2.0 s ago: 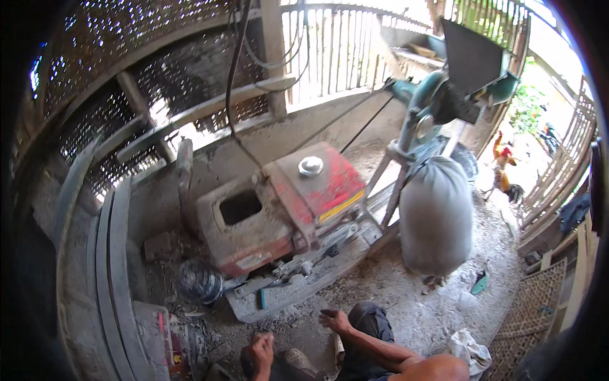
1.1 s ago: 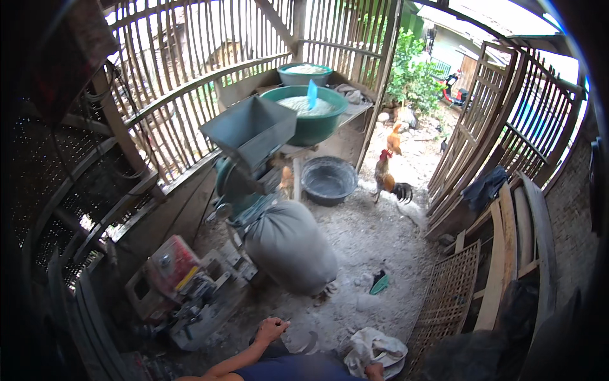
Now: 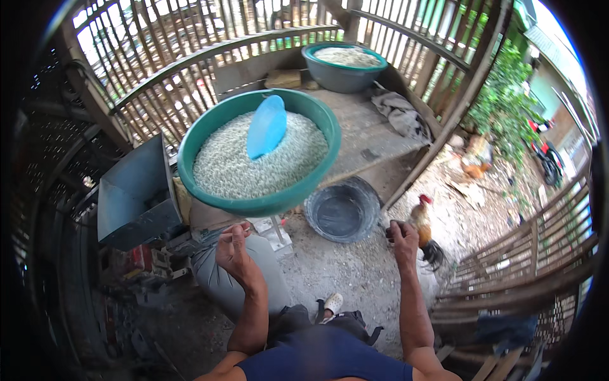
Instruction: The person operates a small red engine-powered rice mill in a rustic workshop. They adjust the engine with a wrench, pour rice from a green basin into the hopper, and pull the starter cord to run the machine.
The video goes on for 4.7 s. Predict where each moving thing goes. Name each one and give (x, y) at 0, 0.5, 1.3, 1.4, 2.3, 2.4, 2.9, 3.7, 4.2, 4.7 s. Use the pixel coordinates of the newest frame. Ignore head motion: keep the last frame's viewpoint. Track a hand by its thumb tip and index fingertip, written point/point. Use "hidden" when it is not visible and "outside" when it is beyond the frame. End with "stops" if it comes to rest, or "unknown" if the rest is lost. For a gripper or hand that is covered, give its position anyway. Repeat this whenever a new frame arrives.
light blue plastic plate: (266, 127) (265, 130) (266, 109) (259, 128) (220, 111) (181, 113) (121, 166) (254, 104) (253, 126) (255, 123)
left hand: (237, 228)/(242, 230) (246, 192)/(211, 200) (216, 196)/(189, 189) (215, 194)/(190, 184) (136, 154)/(129, 155) (111, 153)/(111, 156) (105, 191)/(110, 193) (206, 155)/(202, 148) (204, 154)/(195, 144) (167, 134)/(163, 133)
right hand: (391, 224)/(388, 223) (251, 110)/(278, 95) (267, 92)/(256, 92) (259, 116)/(251, 116) (225, 105)/(216, 102) (186, 105)/(176, 103) (136, 144)/(122, 143) (259, 91)/(247, 87) (259, 117)/(252, 116) (258, 120)/(255, 114)

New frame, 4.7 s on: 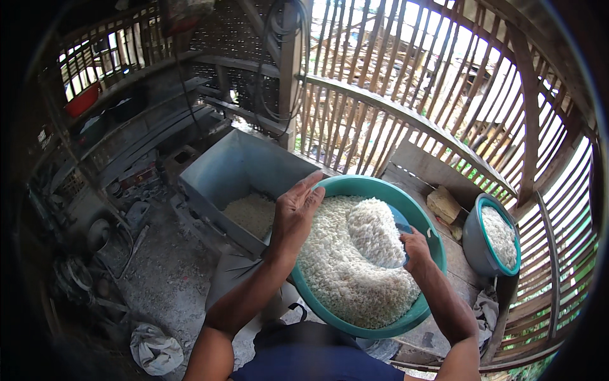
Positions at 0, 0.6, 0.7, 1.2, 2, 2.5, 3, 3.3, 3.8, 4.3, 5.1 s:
light blue plastic plate: (392, 229) (285, 138) (271, 132) (334, 150) (382, 218) (397, 228) (322, 143) (258, 151) (362, 161) (365, 252) (384, 234)
left hand: (322, 186)/(319, 173) (224, 151)/(222, 149) (224, 155)/(221, 153) (293, 227)/(298, 232) (323, 228)/(321, 211) (301, 195)/(292, 175) (239, 155)/(230, 148) (241, 169)/(229, 155) (296, 205)/(294, 200) (329, 235)/(330, 221) (333, 245)/(322, 225)
right hand: (397, 234)/(400, 222) (310, 136)/(304, 123) (298, 138)/(290, 124) (365, 150)/(361, 130) (387, 228)/(382, 225) (402, 231)/(401, 222) (333, 145)/(325, 134) (285, 145)/(276, 130) (391, 155)/(384, 141) (379, 264)/(375, 255) (400, 242)/(396, 233)

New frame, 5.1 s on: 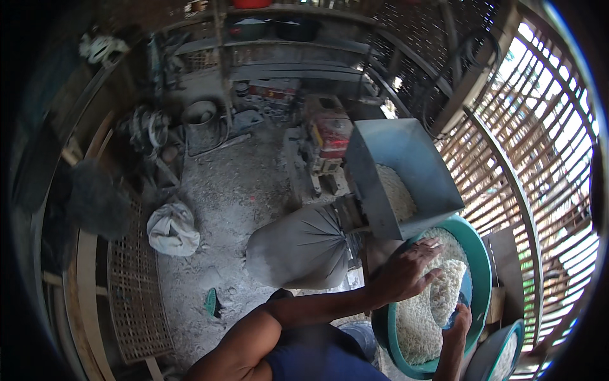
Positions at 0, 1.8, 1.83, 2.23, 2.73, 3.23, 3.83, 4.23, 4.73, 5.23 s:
light blue plastic plate: (459, 291) (498, 213) (497, 211) (465, 181) (497, 204) (451, 329) (433, 308) stops
left hand: (438, 271)/(441, 249) (441, 291)/(447, 266) (441, 291)/(448, 266) (439, 287)/(444, 275) (441, 300)/(447, 286) (394, 320)/(395, 314) (233, 225)/(240, 221) (198, 171)/(197, 171) (238, 132)/(240, 134) (310, 103)/(321, 91)
right hand: (458, 306)/(459, 297) (489, 239)/(496, 228) (489, 232)/(494, 222) (477, 176)/(477, 162) (510, 209)/(516, 201) (461, 332)/(470, 318) (278, 282)/(295, 281) (225, 241)/(226, 247) (284, 230)/(284, 235) (364, 233)/(367, 238)

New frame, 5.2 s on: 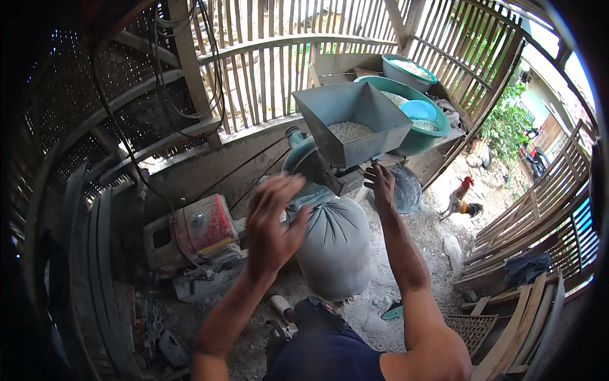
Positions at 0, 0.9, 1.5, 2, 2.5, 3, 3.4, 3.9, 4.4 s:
left hand: (304, 207)/(299, 185) (380, 141)/(374, 134) (384, 145)/(379, 125) (365, 259)/(369, 238) outside (280, 368)/(279, 363) (269, 378)/(268, 376) (207, 334)/(203, 329) (201, 311)/(197, 308)
right hand: (377, 163)/(371, 164) (360, 174)/(366, 167) (385, 195)/(384, 191) (384, 337)/(383, 340) (362, 348)/(366, 351) (299, 316)/(300, 311) (242, 316)/(245, 310) (233, 277)/(234, 273) (229, 279)/(229, 277)

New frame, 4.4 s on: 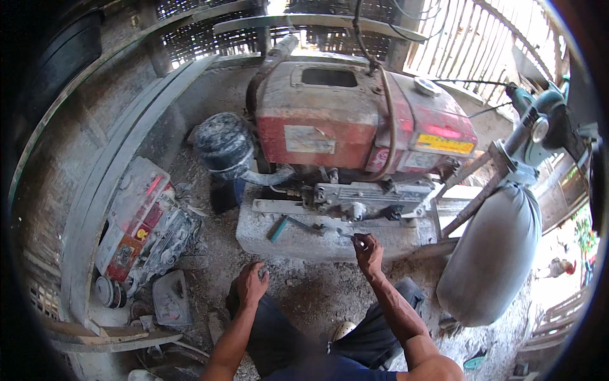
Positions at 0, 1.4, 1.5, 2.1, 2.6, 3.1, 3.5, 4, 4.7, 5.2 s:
L-shaped metal socket wrench: (353, 238) (317, 200) (320, 198) (334, 195) (330, 193) (323, 202) (322, 202) (333, 197) (358, 228) (332, 192)
left hand: (267, 273)/(262, 265) (269, 268)/(261, 262) (269, 267)/(263, 261) (269, 269)/(261, 263) (271, 267)/(264, 261) (271, 265)/(264, 259) stops
right hand: (356, 242)/(358, 238) (313, 192)/(309, 199) (314, 198)/(318, 207) (332, 204)/(338, 202) (328, 203)/(329, 203) (318, 201)/(315, 204) (318, 202)/(316, 206) (328, 205)/(330, 207) (322, 203)/(323, 206) (329, 202)/(329, 200)

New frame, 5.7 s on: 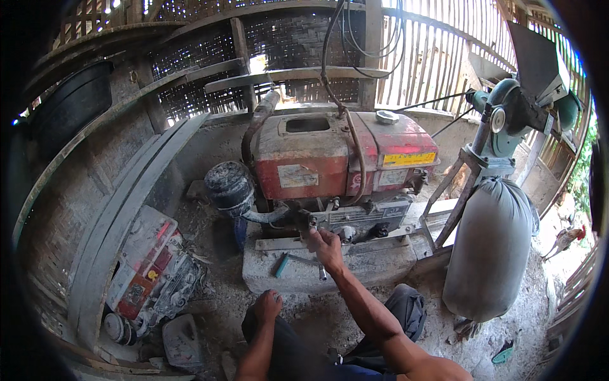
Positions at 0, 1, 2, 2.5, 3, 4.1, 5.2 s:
L-shaped metal socket wrench: (320, 262) (394, 216) (374, 195) (379, 199) stops
left hand: (280, 297)/(274, 293) (276, 292)/(274, 287) (291, 301)/(287, 295) stops
right hand: (315, 228)/(311, 241) (404, 231)/(401, 231) (376, 208)/(378, 200) (381, 212)/(382, 202) (382, 213)/(382, 203) (382, 212)/(383, 200) (385, 209)/(385, 203)

